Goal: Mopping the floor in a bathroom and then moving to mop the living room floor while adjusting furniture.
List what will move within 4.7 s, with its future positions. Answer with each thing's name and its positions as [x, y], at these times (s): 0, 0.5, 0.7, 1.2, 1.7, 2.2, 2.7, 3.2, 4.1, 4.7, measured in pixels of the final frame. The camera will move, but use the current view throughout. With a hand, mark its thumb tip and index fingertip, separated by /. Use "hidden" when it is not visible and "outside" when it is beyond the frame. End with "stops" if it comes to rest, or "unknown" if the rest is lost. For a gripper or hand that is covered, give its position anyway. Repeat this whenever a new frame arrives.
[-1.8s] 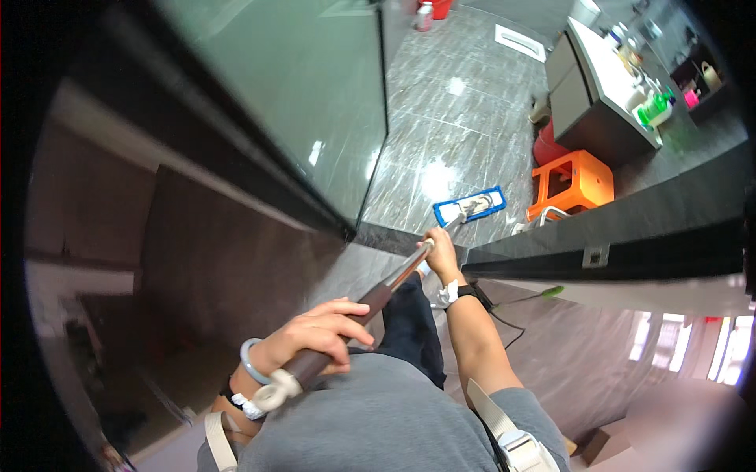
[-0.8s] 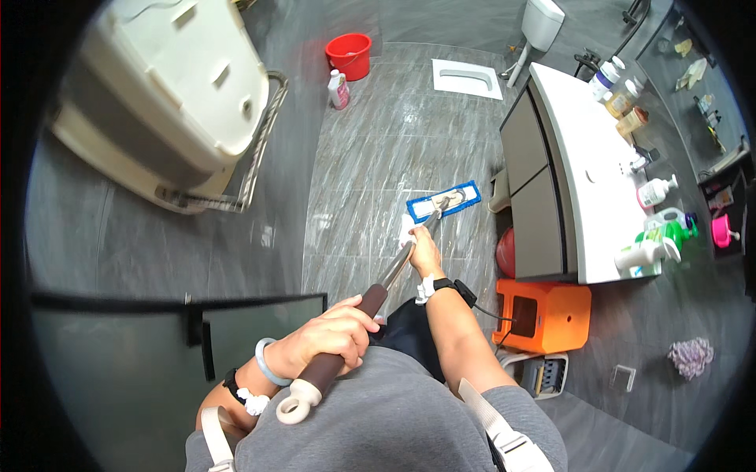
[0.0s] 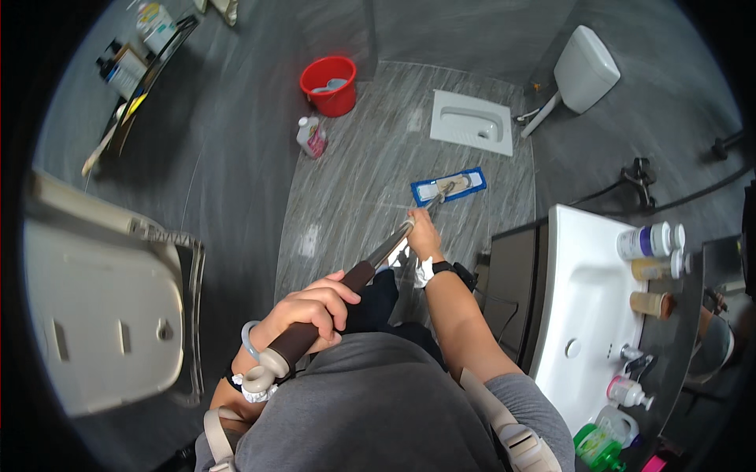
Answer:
blue flat mop with metal handle: [449, 186] [456, 115] [472, 94] [467, 66] [511, 92] [517, 106] [535, 85] [522, 110] [549, 108] [511, 130]
left hand: [345, 340]/[328, 339] [346, 121]/[319, 118] [367, 41]/[344, 31] outside outside [192, 16]/[186, 13] [363, 152]/[347, 143] [348, 172]/[327, 160] [379, 162]/[363, 157] [423, 163]/[413, 162]
right hand: [408, 226]/[410, 213] [420, 170]/[428, 164] [416, 156]/[423, 157] [393, 109]/[399, 118] [442, 139]/[444, 146] [447, 137]/[443, 138] [457, 116]/[450, 118] [489, 133]/[484, 136] [586, 137]/[590, 140] [496, 153]/[501, 147]

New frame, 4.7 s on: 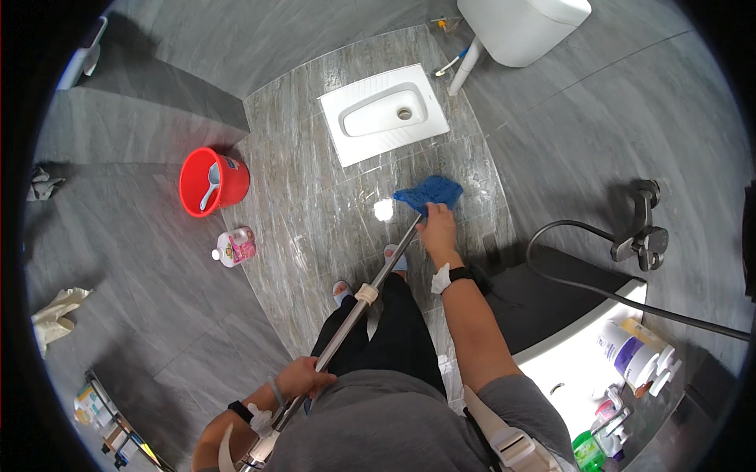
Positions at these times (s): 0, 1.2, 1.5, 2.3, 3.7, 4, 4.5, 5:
blue flat mop with metal handle: [428, 196] [433, 193] [423, 185] [427, 219] [395, 217] [393, 223] [365, 230] [367, 229]
left hand: [334, 378]/[325, 378] [258, 408]/[245, 390] [257, 419]/[243, 400] [203, 413]/[204, 404] unknown
right hand: [421, 222]/[426, 209] [518, 211]/[514, 210] [507, 202]/[503, 202] [433, 186]/[428, 161] [434, 215]/[435, 219] [432, 220]/[432, 227] [492, 218]/[513, 208] unknown

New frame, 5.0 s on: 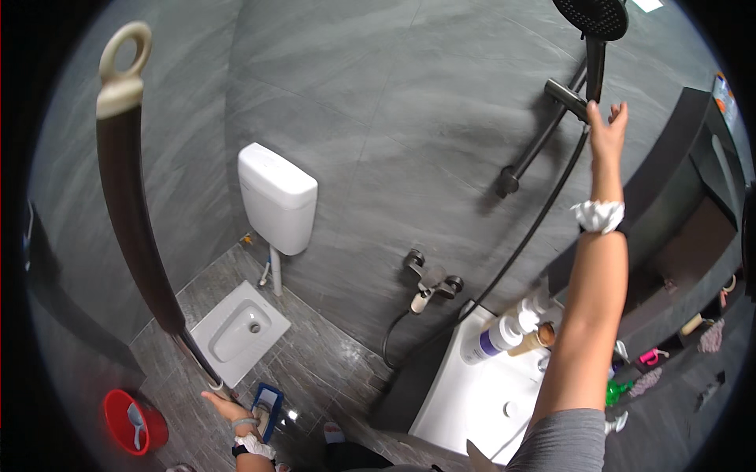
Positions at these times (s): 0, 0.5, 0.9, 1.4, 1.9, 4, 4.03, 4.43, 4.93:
blue flat mop with metal handle: [265, 412] [283, 373] [274, 336] [279, 340] [287, 340] [362, 381] [361, 378] [356, 372] [346, 364]
black handheld shower head: [594, 33] [601, 99] [417, 246] [437, 245] [410, 239] [633, 43] [632, 44] [606, 40] hidden
left hand: [202, 392]/[215, 382] [223, 328]/[220, 335] [209, 347]/[211, 351] [220, 364]/[217, 362] [237, 378]/[233, 375] [321, 380]/[314, 378] [322, 380]/[314, 377] [322, 389]/[315, 381] [235, 407]/[238, 404]
right hand: [589, 101]/[622, 104] [594, 81]/[588, 89] [412, 297]/[425, 301] [436, 293]/[447, 298] [414, 288]/[432, 290] [597, 78]/[598, 81] [597, 77]/[598, 80] [587, 87]/[583, 87] [457, 264]/[459, 265]

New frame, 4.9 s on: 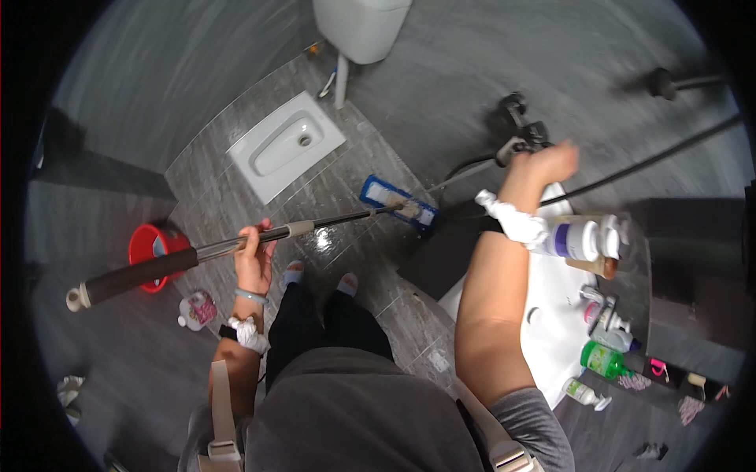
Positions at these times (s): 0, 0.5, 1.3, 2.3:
blue flat mop with metal handle: [399, 203] [362, 199] [349, 208] [364, 224]
left hand: [254, 233]/[259, 229] [230, 294]/[237, 296] [205, 332]/[207, 325] [160, 344]/[162, 343]
right hand: [573, 143]/[574, 145] [491, 172]/[483, 167] [351, 231]/[349, 236] [361, 221]/[354, 227]

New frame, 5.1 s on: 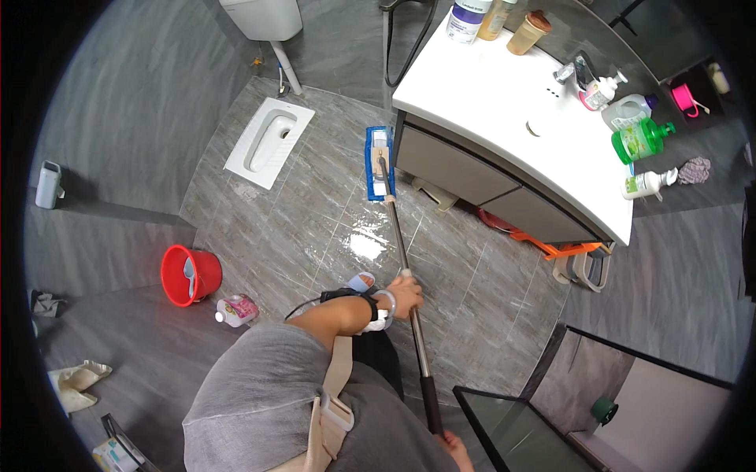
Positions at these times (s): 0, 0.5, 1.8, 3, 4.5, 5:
blue flat mop with metal handle: [379, 163] [373, 133] [380, 142] [382, 138] [381, 145] [380, 146]
left hand: [410, 315]/[416, 307] [399, 250]/[412, 258] [409, 266]/[404, 274] [421, 282]/[408, 272] [368, 168]/[358, 160] [355, 161]/[351, 165]
right hand: [431, 437]/[431, 433] [419, 414]/[424, 412] [387, 399]/[388, 397] [418, 386]/[423, 380] [440, 293]/[439, 297] [425, 314]/[430, 314]

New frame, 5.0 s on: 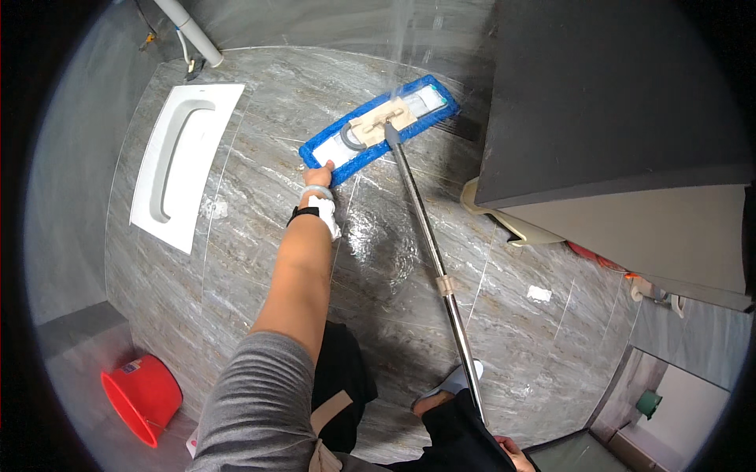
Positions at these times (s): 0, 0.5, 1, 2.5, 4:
blue flat mop with metal handle: [380, 126] [380, 125] [348, 63] [408, 8] [397, 115]
left hand: [329, 163]/[322, 170] [327, 171]/[329, 173] [418, 85]/[414, 77] outside [386, 11]/[386, 9]
right hand: [518, 452]/[523, 444] outside [519, 442]/[525, 437] outside [526, 450]/[539, 452]

